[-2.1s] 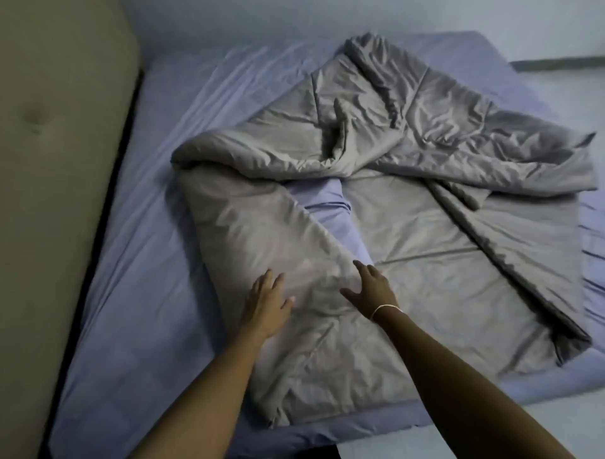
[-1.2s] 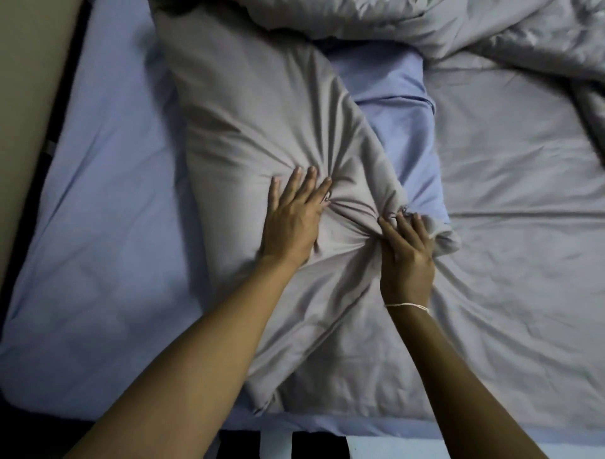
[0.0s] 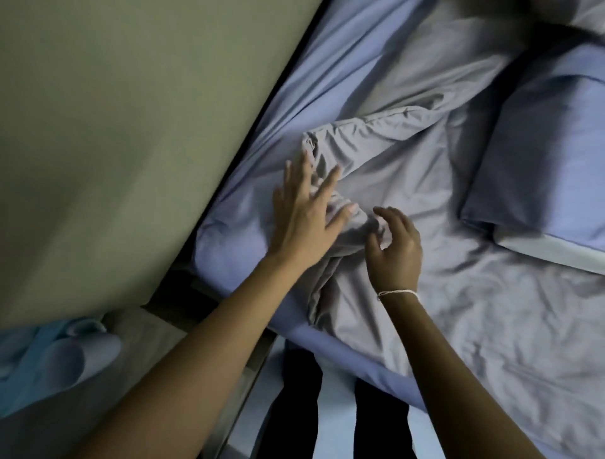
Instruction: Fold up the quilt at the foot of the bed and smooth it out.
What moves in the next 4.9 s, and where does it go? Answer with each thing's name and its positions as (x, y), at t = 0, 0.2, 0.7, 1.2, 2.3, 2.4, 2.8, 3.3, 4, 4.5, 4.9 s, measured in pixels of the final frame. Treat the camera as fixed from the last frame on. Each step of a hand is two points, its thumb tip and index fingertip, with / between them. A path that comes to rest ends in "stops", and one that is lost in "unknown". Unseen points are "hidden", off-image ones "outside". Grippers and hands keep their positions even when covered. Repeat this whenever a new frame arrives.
grey satin quilt: (444, 237) (434, 239) (374, 174) (293, 159) (329, 186) (387, 209) (455, 268) outside stops
left hand: (352, 206)/(338, 167) (351, 228)/(326, 210) (235, 234)/(240, 212) (253, 259)/(238, 211) (240, 229)/(218, 209) (264, 237)/(239, 218) (292, 296)/(268, 273) (449, 332)/(444, 301) outside unknown
right hand: (377, 228)/(376, 211) (366, 238)/(389, 219) (338, 142)/(387, 128) (283, 114)/(293, 105) (315, 254)/(320, 223) (334, 260)/(341, 227) (341, 338)/(348, 295) (597, 425)/outside unknown

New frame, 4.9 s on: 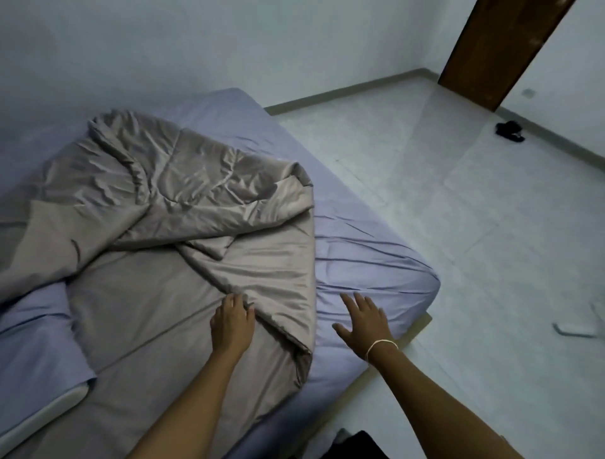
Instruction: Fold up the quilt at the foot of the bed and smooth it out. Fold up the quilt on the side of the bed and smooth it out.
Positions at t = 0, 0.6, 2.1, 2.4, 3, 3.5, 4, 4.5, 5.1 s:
grey satin quilt: (156, 265) (156, 265) (229, 288) (228, 294) (278, 275) (329, 253) (321, 268) (315, 268) (204, 281)
left hand: (250, 310)/(242, 299) (265, 268)/(251, 262) (275, 282)/(244, 278) (271, 289)/(248, 276) (372, 264)/(363, 260) (405, 253)/(395, 237) (406, 263)/(391, 251) (397, 268)/(383, 258) (398, 257)/(387, 248)
right hand: (334, 322)/(344, 292) (298, 263)/(291, 246) (276, 278)/(267, 254) (281, 275)/(270, 263) (389, 260)/(379, 260) (441, 231)/(434, 227) (419, 263)/(420, 252) (417, 259)/(423, 250) (422, 249)/(422, 239)

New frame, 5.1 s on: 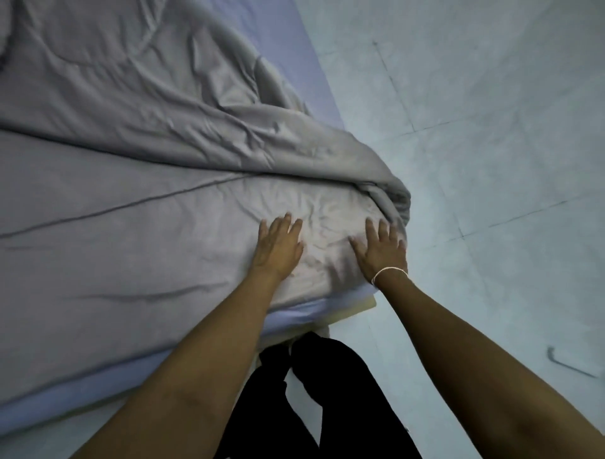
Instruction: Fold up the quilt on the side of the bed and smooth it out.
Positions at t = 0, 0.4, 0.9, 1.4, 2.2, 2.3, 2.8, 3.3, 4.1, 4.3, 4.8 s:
grey satin quilt: (161, 189) (161, 189) (161, 189) (161, 189) (161, 189) (161, 189) (161, 189) (161, 189) (85, 34) (97, 32) outside
left hand: (302, 240)/(298, 218) (301, 188)/(299, 174) (397, 133)/(376, 113) (373, 38)/(348, 26) outside outside outside outside (108, 29)/(112, 34) (154, 18)/(141, 18) outside
right hand: (352, 236)/(370, 218) (370, 191)/(383, 162) (461, 129)/(453, 102) (454, 25)/outside outside outside outside outside outside/(91, 1) outside outside

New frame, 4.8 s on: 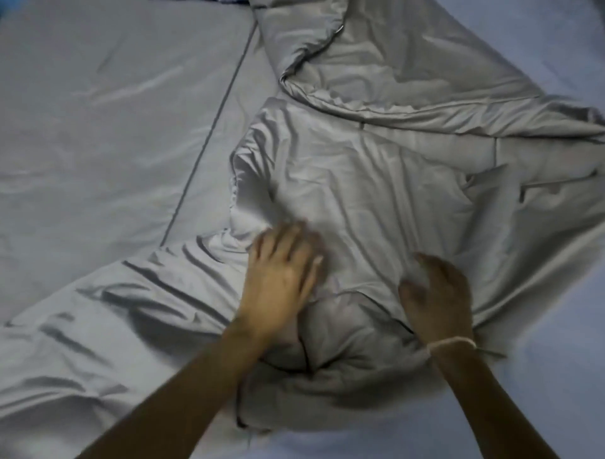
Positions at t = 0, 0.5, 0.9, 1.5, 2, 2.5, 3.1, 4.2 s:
grey satin quilt: (274, 208) (278, 224) (286, 217) (295, 249) (316, 282) (342, 348) (423, 385) (415, 360)
left hand: (318, 257)/(310, 239) (292, 229)/(252, 187) (308, 232)/(276, 192) (405, 317)/(372, 257) (476, 457)/(505, 454) outside outside outside
right hand: (407, 277)/(417, 260) (321, 223)/(347, 180) (340, 228)/(341, 195) (439, 388)/(444, 354) outside/(525, 408) outside outside outside

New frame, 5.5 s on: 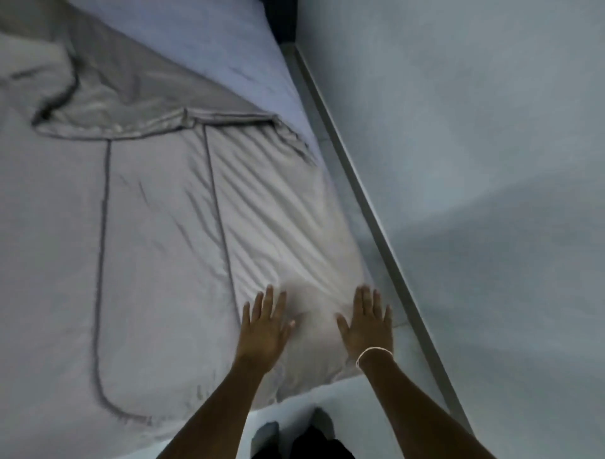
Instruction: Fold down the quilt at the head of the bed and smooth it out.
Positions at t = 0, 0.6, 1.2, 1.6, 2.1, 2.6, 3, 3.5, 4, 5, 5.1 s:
grey satin quilt: (161, 246) (161, 246) (161, 246) (161, 246) (161, 246) (161, 246) (161, 246) (161, 246) (161, 246) (116, 102) (122, 96)
left hand: (289, 313)/(278, 300) (315, 240)/(308, 218) (403, 175)/(390, 162) (359, 123)/(345, 114) (302, 53)/(288, 48) (257, 19)/(241, 19) (239, 27)/(224, 33) (211, 12)/(198, 19) (195, 49)/(191, 64) (157, 101)/(143, 100) (166, 90)/(155, 90)
right hand: (339, 306)/(363, 286) (386, 231)/(392, 199) (444, 160)/(440, 135) (400, 111)/(399, 86) (330, 45)/(322, 28) (278, 8)/outside (257, 4)/outside outside (186, 25)/(169, 26) (140, 78)/(123, 76) (149, 72)/(136, 73)

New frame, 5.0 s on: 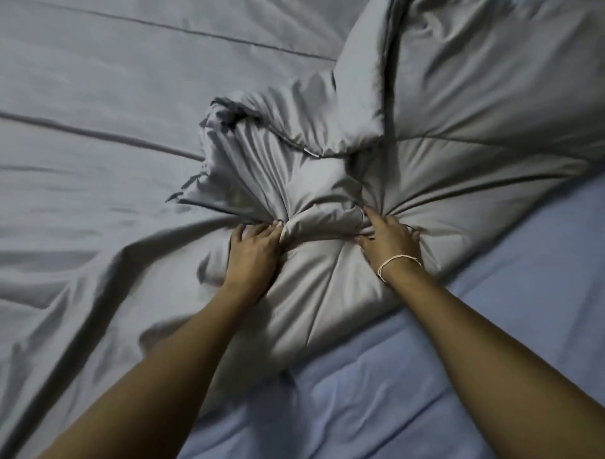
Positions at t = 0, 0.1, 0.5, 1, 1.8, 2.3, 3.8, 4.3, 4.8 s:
grey satin quilt: (246, 170) (249, 179) (254, 209) (261, 219) (380, 296) (503, 357) (518, 405) (516, 399) (485, 390)
left hand: (276, 252)/(279, 225) (286, 275)/(292, 252) outside (312, 302)/(293, 255) outside outside outside outside outside
right hand: (357, 237)/(366, 207) (372, 258)/(374, 232) (480, 376)/(458, 352) (406, 279)/(388, 229) outside outside outside outside outside

